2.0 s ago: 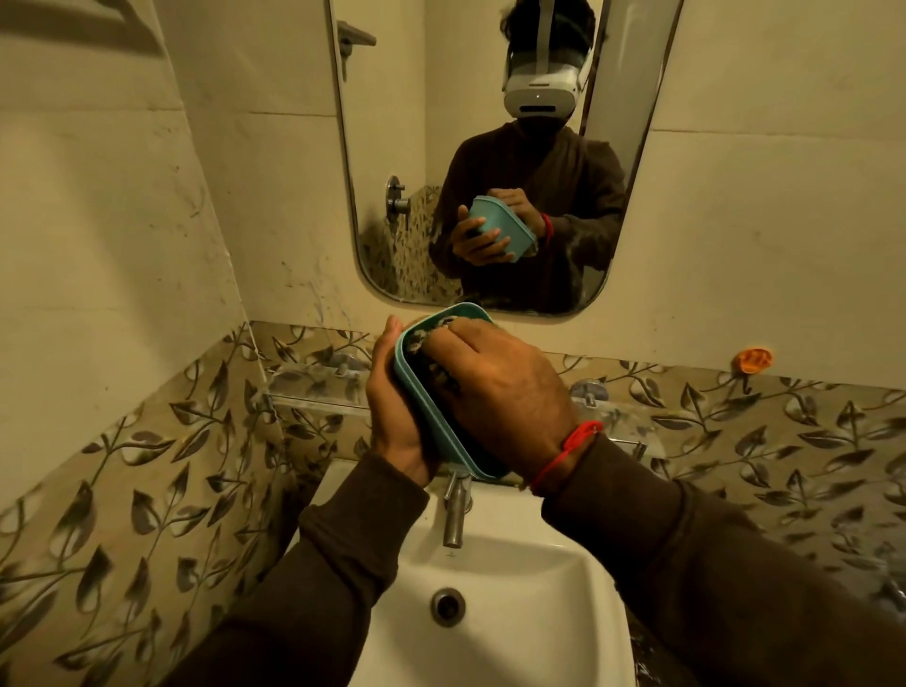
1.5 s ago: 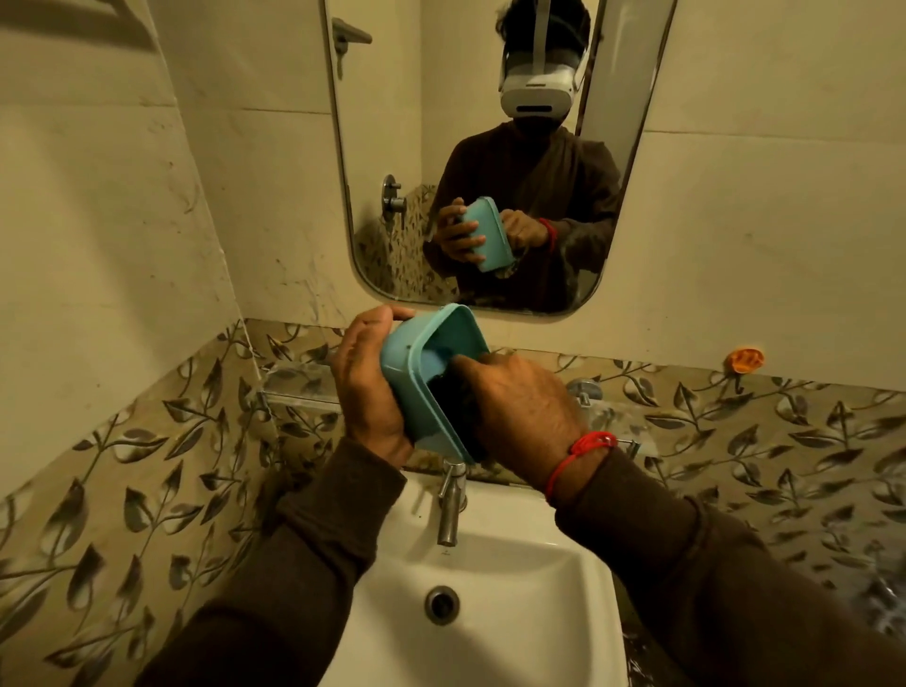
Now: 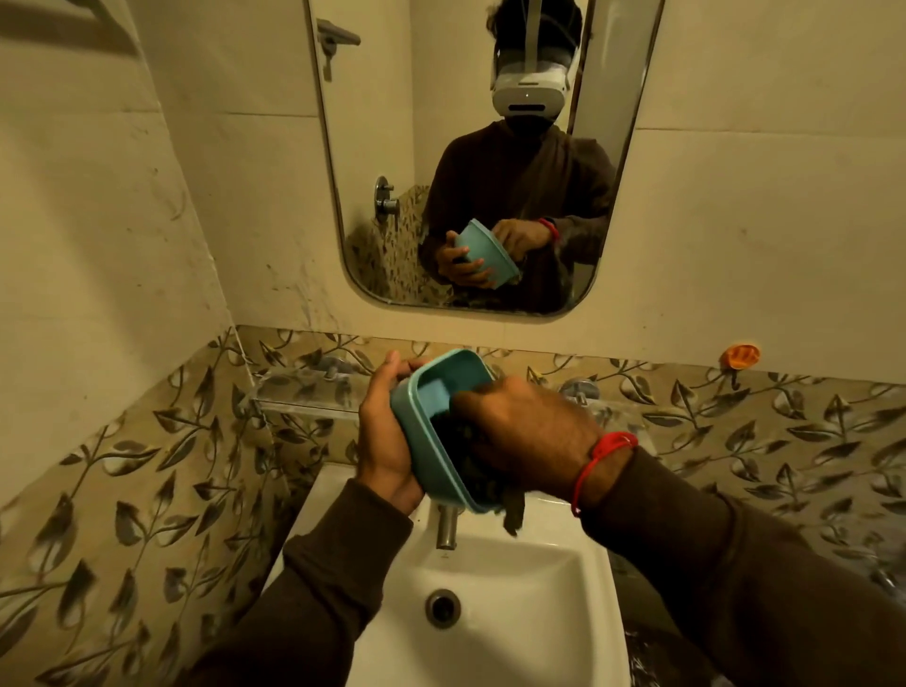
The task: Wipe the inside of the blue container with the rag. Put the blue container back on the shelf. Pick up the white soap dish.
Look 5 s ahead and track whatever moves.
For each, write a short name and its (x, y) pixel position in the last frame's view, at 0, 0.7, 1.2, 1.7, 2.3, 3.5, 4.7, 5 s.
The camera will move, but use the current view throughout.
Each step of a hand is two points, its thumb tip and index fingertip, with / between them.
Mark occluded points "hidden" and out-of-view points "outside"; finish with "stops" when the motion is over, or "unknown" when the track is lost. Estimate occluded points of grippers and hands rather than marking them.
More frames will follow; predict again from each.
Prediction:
blue plastic container: (446, 428) (444, 416) (415, 380) (390, 347) (401, 354) (388, 377) stops
checkered rag: (481, 460) (472, 451) (491, 465) (513, 482) (465, 450) (462, 413) (663, 444) (735, 477)
left hand: (399, 353)/(448, 367) (400, 323)/(435, 349) unknown

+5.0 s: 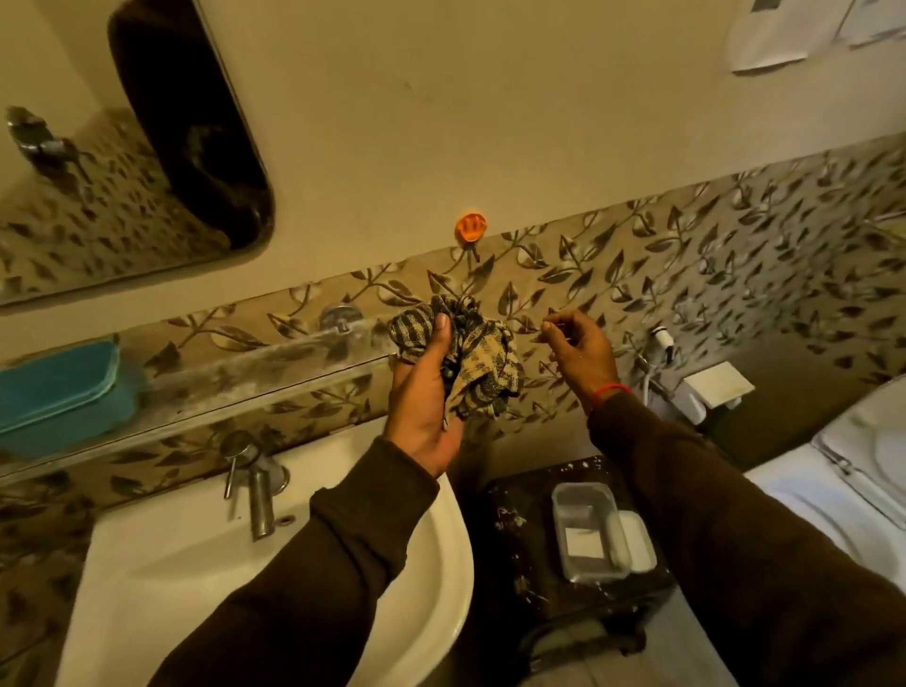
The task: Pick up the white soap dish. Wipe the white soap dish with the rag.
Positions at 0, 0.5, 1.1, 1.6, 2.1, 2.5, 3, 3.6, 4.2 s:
checkered rag: (464, 357) (514, 375) (549, 393) (594, 439) (627, 476) (621, 483) (620, 444) (434, 354) (232, 400)
white soap dish: (634, 541) (634, 541) (634, 541) (634, 541) (636, 528) (629, 530) (644, 454) (526, 294) (333, 275)
left hand: (450, 322)/(468, 326) (507, 343)/(515, 349) (535, 370)/(557, 371) (584, 416)/(593, 422) (624, 452)/(632, 457) (620, 458)/(630, 466) (614, 420)/(632, 428) (392, 306)/(443, 308) (179, 349)/(230, 336)
right hand: (547, 326)/(544, 324) (591, 391)/(587, 385) (617, 479)/(621, 481) (633, 513)/(640, 505) (636, 529)/(647, 522) (612, 548)/(641, 526) (627, 468)/(659, 448) (517, 321)/(548, 259) (356, 263)/(337, 258)

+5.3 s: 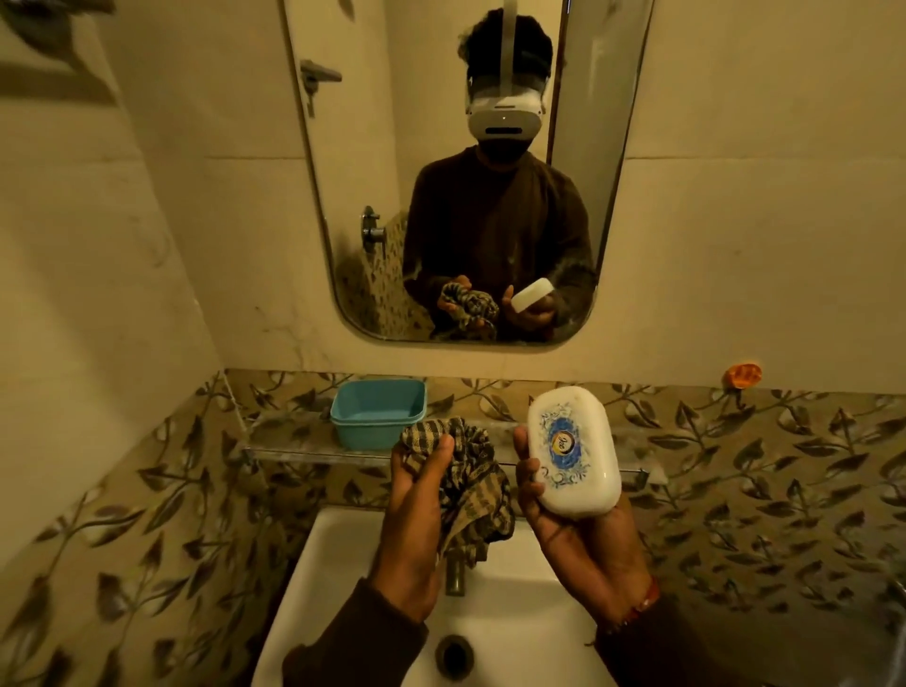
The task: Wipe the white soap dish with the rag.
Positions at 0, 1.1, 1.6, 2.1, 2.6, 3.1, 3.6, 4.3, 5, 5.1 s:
checkered rag: (464, 482) (437, 436) (399, 417) (486, 532) (530, 598) (536, 428) (560, 488) (532, 440) (551, 494) (559, 488)
white soap dish: (573, 452) (479, 481) (459, 461) (518, 466) (535, 474) (543, 482) (559, 440) (553, 453) (566, 436) (572, 430)
left hand: (449, 444)/(441, 421) (496, 443)/(450, 400) (416, 429)/(392, 387) (505, 458)/(501, 450) (544, 500)/(564, 497) (545, 457)/(522, 375) (539, 484)/(574, 448) (526, 439)/(532, 381) (546, 467)/(567, 457) (558, 456)/(578, 435)
right hand: (579, 449)/(532, 424) (492, 494)/(491, 453) (521, 498)/(508, 500) (481, 535)/(523, 410) (504, 507)/(510, 426) (569, 422)/(512, 411) (603, 421)/(528, 421) (572, 408)/(522, 394) (606, 400)/(553, 379) (615, 397)/(544, 381)

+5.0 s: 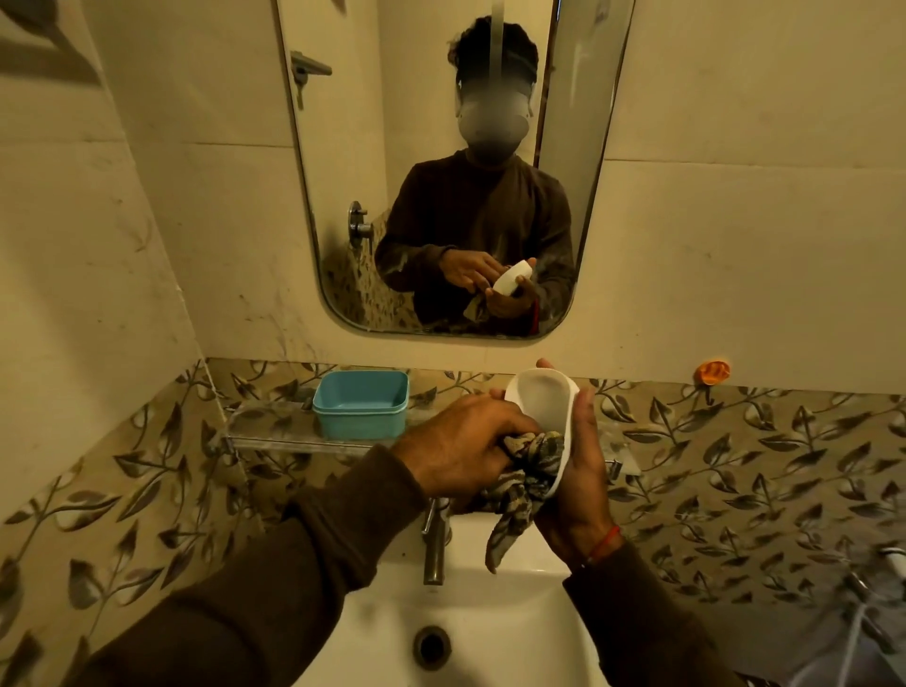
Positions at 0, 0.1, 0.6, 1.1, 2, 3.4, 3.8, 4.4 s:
checkered rag: (527, 479) (534, 472) (532, 432) (553, 425) (561, 469) (535, 442) (538, 472) (519, 463)
white soap dish: (542, 422) (547, 416) (549, 453) (558, 451) (564, 400) (556, 441) (566, 444) (579, 447)
left hand: (523, 452)/(543, 443) (534, 442)/(554, 423) (523, 391)/(541, 351) (547, 443)/(546, 383) (556, 469)/(589, 435) (543, 399)/(530, 383) (544, 463)/(554, 431) (503, 412)/(518, 405)
right hand: (580, 388)/(532, 369) (588, 385)/(523, 370) (566, 391)/(508, 378) (581, 396)/(526, 387) (607, 359)/(519, 373) (576, 399)/(536, 379) unknown

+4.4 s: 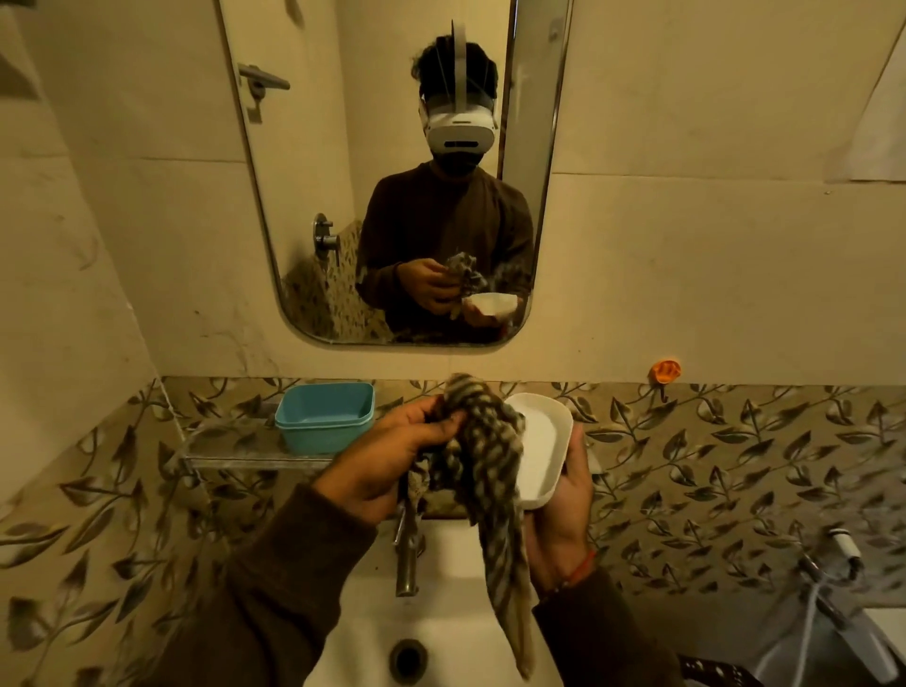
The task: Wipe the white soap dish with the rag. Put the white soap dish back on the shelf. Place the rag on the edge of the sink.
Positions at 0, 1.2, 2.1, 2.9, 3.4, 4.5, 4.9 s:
checkered rag: (478, 467) (448, 531) (391, 460) (399, 442) (355, 506) (303, 566) (303, 542)
white soap dish: (538, 449) (493, 421) (447, 421) (448, 429) stops
left hand: (461, 418)/(476, 411) (466, 429)/(446, 428) (408, 410)/(405, 397) (432, 378)/(417, 364) (333, 456)/(334, 425) (292, 557)/(278, 529) (286, 548)/(303, 506)
right hand: (562, 423)/(500, 411) (528, 413)/(520, 406) (476, 424)/(492, 417) (477, 388)/(492, 414) (364, 459)/(359, 470) (327, 529)/(322, 557) (317, 501)/(309, 535)

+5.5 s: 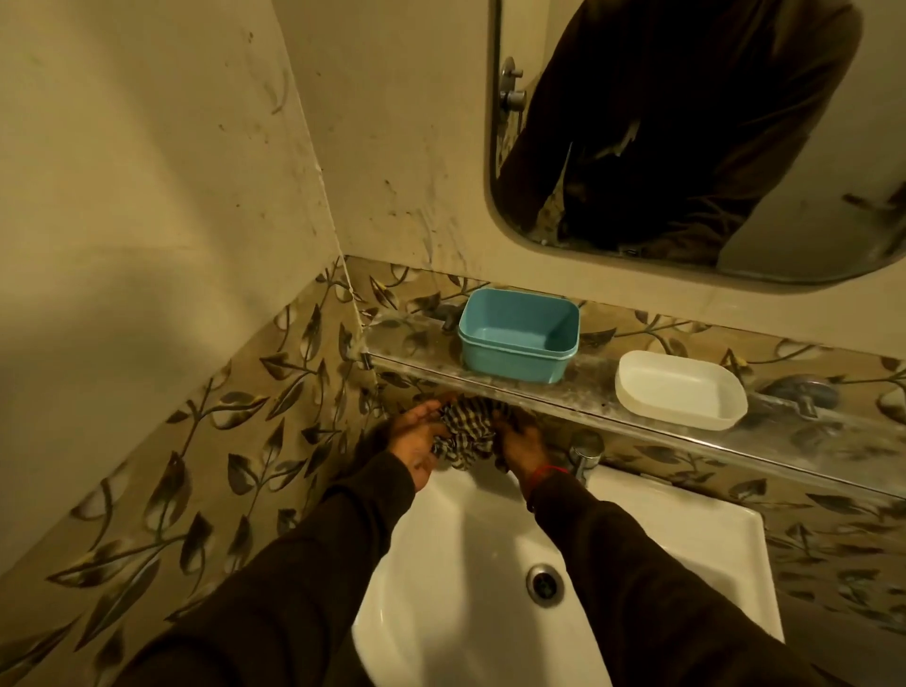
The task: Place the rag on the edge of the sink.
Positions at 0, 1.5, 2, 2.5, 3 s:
left hand: (441, 430)/(453, 403) (448, 442)/(446, 427) (446, 448)/(453, 433) unknown
right hand: (495, 412)/(490, 413) (473, 440)/(478, 414) (501, 452)/(506, 434) unknown

